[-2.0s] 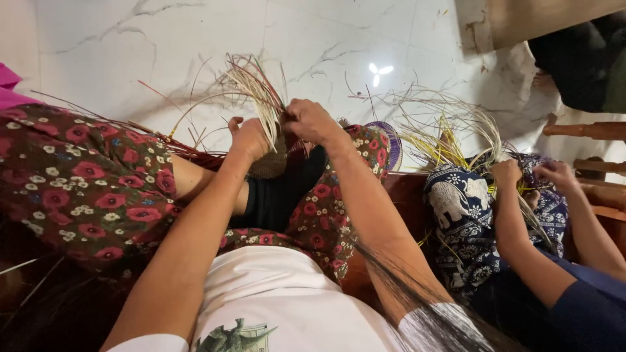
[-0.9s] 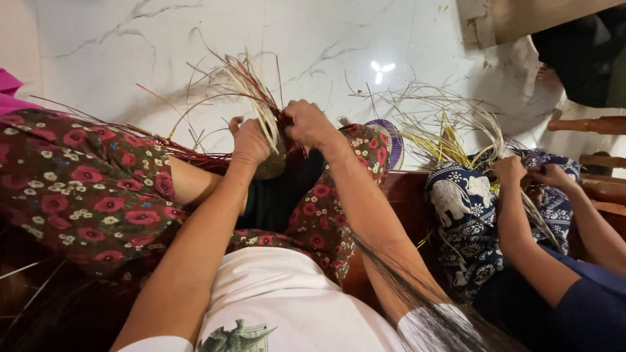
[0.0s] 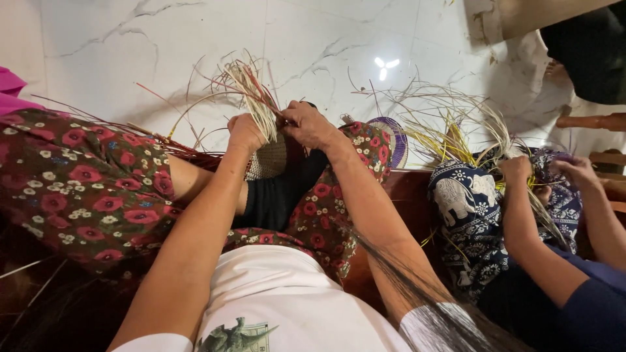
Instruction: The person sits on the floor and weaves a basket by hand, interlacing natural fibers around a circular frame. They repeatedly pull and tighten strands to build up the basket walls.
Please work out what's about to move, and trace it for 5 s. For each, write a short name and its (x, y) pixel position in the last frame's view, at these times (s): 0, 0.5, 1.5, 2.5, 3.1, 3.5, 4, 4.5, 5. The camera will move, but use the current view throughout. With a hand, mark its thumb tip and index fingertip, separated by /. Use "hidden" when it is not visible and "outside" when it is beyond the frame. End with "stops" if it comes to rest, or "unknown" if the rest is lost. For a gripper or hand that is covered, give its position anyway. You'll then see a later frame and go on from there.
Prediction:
left hand: (227, 105)/(256, 107) (232, 114)/(255, 121) (237, 117)/(257, 126) (237, 115)/(264, 112) (234, 113)/(252, 114) (231, 111)/(251, 115) (236, 111)/(263, 111) (231, 117)/(250, 124) (236, 115)/(257, 115)
right hand: (281, 130)/(282, 123) (277, 114)/(282, 111) (284, 119)/(283, 113) (287, 129)/(291, 125) (288, 118)/(290, 114) (288, 122)/(288, 122) (287, 130)/(287, 124) (290, 115)/(288, 119) (287, 119)/(286, 117)

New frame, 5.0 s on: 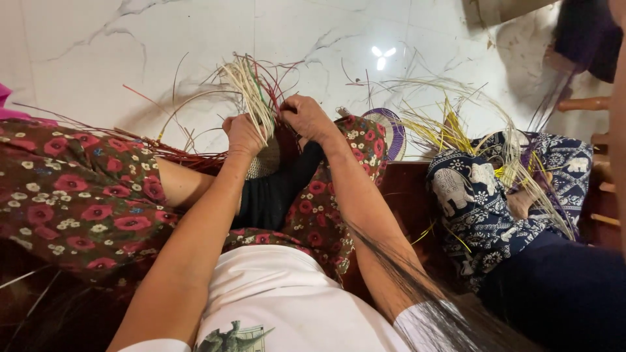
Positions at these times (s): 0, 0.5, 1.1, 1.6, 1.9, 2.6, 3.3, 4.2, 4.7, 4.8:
left hand: (229, 114)/(251, 113) (229, 114)/(246, 118) (249, 116)/(272, 117) (250, 127)/(259, 128) (227, 116)/(251, 117) (226, 112)/(252, 116) (232, 111)/(252, 117) (273, 124)/(269, 128) (267, 121)/(263, 121) (265, 122)/(263, 122)
right hand: (280, 116)/(280, 114) (280, 120)/(276, 115) (275, 123)/(276, 115) (280, 128)/(278, 122) (272, 117)/(272, 114) (272, 118)/(270, 112) (263, 99)/(259, 87) (255, 89)/(257, 90) (251, 124)/(255, 111) (248, 120)/(251, 107)

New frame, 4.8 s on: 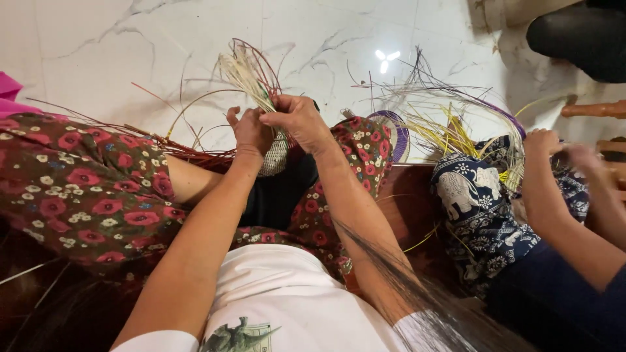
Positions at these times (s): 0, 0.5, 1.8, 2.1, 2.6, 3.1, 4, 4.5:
left hand: (272, 122)/(270, 121) (240, 90)/(229, 67) outside/(149, 4) (202, 51)/(170, 36) (312, 165)/(308, 149) (314, 167)/(312, 151) (288, 124)/(298, 122) (279, 111)/(274, 105)
right hand: (258, 120)/(261, 106) (290, 146)/(290, 148) (373, 227)/(373, 219) (363, 229)/(361, 231) (288, 115)/(288, 114) (280, 116)/(284, 112) (286, 116)/(289, 114) (282, 120)/(283, 112)

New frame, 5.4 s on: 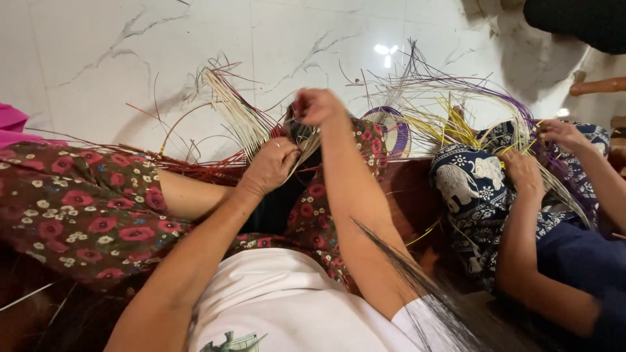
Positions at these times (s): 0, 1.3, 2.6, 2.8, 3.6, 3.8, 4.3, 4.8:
small woven basket with loose cream and red strands: (268, 146) (273, 150) (277, 155) stops
left hand: (297, 154)/(297, 152) (279, 115)/(284, 110) (274, 128)/(260, 122) (279, 128)/(275, 125) (264, 122)/(256, 122) (278, 130)/(265, 124) (276, 130)/(270, 129) (274, 128)/(261, 125)
right hand: (298, 96)/(298, 98) (279, 122)/(276, 126) (295, 90)/(291, 94) (362, 57)/(360, 52) (270, 113)/(273, 119) (312, 80)/(306, 80) (267, 108)/(264, 116) (295, 91)/(289, 96)

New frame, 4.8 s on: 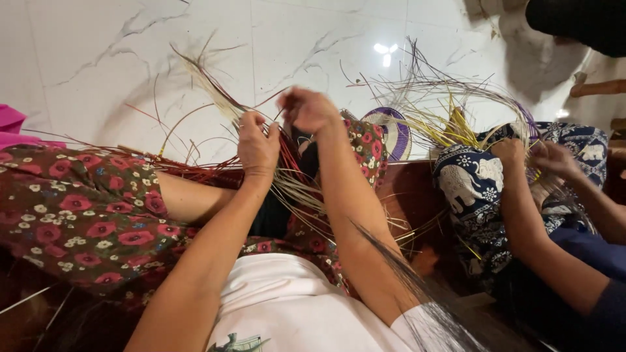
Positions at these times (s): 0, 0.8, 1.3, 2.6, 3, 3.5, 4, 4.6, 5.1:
small woven basket with loose cream and red strands: (277, 156) (273, 155) (274, 154) (268, 153) (271, 154) (275, 158) (274, 156) (265, 157) (264, 159)
single thin red fiber strand: hidden hidden hidden (252, 136) (171, 135) (48, 135) (90, 126) (151, 113) (198, 99)
left hand: (273, 126)/(260, 123) (265, 120)/(265, 124) (259, 119)/(253, 120) (239, 148)/(240, 144) (213, 142)/(218, 146) (6, 146)/(35, 135) (5, 180)/(9, 161) (148, 154)/(136, 125) (243, 149)/(244, 142)
right hand: (295, 89)/(288, 94) (269, 113)/(280, 116) (267, 108)/(268, 114) (274, 118)/(277, 115) (277, 117)/(278, 117) (292, 134)/(296, 142) (289, 126)/(287, 133) (252, 169)/(236, 176) (284, 153)/(271, 142)

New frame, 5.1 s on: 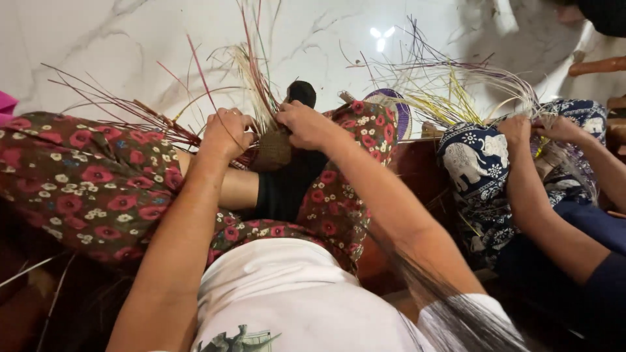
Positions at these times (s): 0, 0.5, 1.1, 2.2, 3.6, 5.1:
single thin red fiber strand: (205, 83) (218, 85) (190, 94) (190, 95) hidden hidden
right hand: (293, 137)/(280, 127) (304, 132)/(287, 117) (278, 127)/(276, 131) (259, 127)/(268, 124) (269, 140)/(274, 136) (263, 121)/(270, 121)

